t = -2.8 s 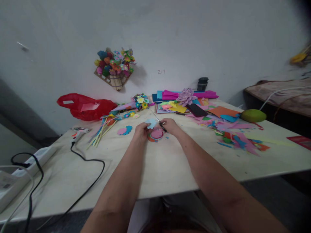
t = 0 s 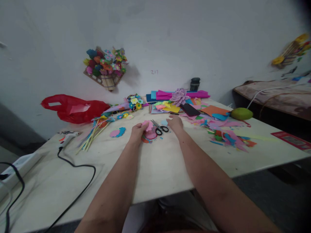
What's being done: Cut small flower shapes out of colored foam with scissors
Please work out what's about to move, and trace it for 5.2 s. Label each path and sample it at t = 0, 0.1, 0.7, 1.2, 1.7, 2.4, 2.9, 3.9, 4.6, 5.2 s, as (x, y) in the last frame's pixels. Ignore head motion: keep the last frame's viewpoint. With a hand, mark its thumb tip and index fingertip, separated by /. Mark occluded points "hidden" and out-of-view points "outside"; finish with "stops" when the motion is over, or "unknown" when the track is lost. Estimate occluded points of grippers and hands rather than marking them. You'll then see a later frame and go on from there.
black-handled scissors: (158, 127) (158, 127) (157, 126) (157, 121) (160, 119) (156, 121) (156, 122) (155, 128) stops
pink foam flower: (148, 126) (148, 126) (146, 123) (147, 124) (150, 126) (148, 123) (144, 120) (139, 120) (139, 121) (139, 124)
left hand: (150, 123)/(148, 126) (150, 123)/(148, 126) (149, 124)/(146, 126) (150, 124)/(146, 126) (153, 127)/(151, 128) (150, 125)/(148, 125) (147, 122)/(146, 123) (142, 121)/(139, 123) (142, 121)/(139, 123) (139, 121)/(137, 122)
right hand: (167, 119)/(169, 117) (165, 122)/(166, 119) (161, 129)/(160, 126) (154, 121)/(155, 120) (154, 121)/(157, 117) (153, 125)/(153, 120) (152, 123)/(155, 125) (153, 131)/(159, 133) stops

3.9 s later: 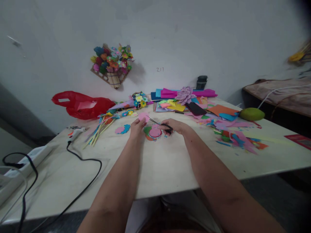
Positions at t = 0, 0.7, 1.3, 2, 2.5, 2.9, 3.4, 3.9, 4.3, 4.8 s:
pink foam flower: (144, 118) (144, 118) (144, 122) (143, 123) stops
right hand: (158, 129)/(163, 131) (158, 129)/(163, 131) (158, 131)/(162, 132) (158, 133)/(161, 134) stops

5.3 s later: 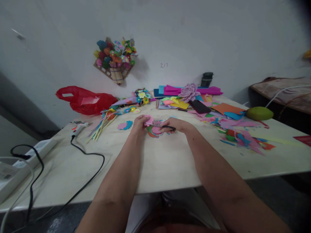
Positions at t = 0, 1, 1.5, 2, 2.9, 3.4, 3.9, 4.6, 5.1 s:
black-handled scissors: (162, 126) (162, 127) (163, 128) (163, 121) (164, 116) (166, 114) (160, 118) stops
pink foam flower: (149, 120) (150, 121) (145, 118) (145, 117) (155, 119) (155, 120) (149, 117) stops
left hand: (151, 117)/(148, 119) (152, 119)/(150, 119) (146, 115)/(145, 114) (145, 114)/(142, 115) (155, 116)/(152, 118) (158, 119)/(155, 119) (153, 116)/(151, 116) stops
right hand: (160, 133)/(161, 133) (160, 133)/(164, 134) (160, 133)/(162, 134) (162, 126)/(167, 129) (159, 119)/(161, 114) (160, 117)/(161, 112) (157, 121)/(159, 124) stops

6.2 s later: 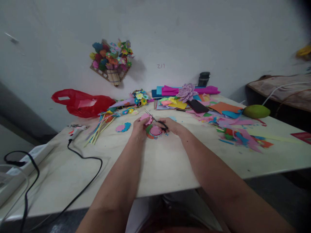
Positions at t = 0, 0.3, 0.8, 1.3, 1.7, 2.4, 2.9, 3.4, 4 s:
black-handled scissors: (156, 121) (156, 121) (157, 120) (160, 118) (163, 116) (160, 118) (157, 120) stops
pink foam flower: (146, 118) (146, 118) (145, 118) (149, 119) (155, 123) (149, 119) stops
left hand: (151, 117)/(147, 116) (151, 118)/(148, 116) (150, 116)/(148, 117) (154, 118)/(151, 120) (159, 123)/(157, 123) (153, 119)/(151, 117) (150, 117)/(148, 116) stops
right hand: (154, 124)/(159, 128) (154, 124)/(158, 128) (155, 124)/(158, 127) (157, 123)/(157, 122) (158, 121)/(159, 116) (156, 123)/(156, 120) (154, 124)/(158, 127) stops

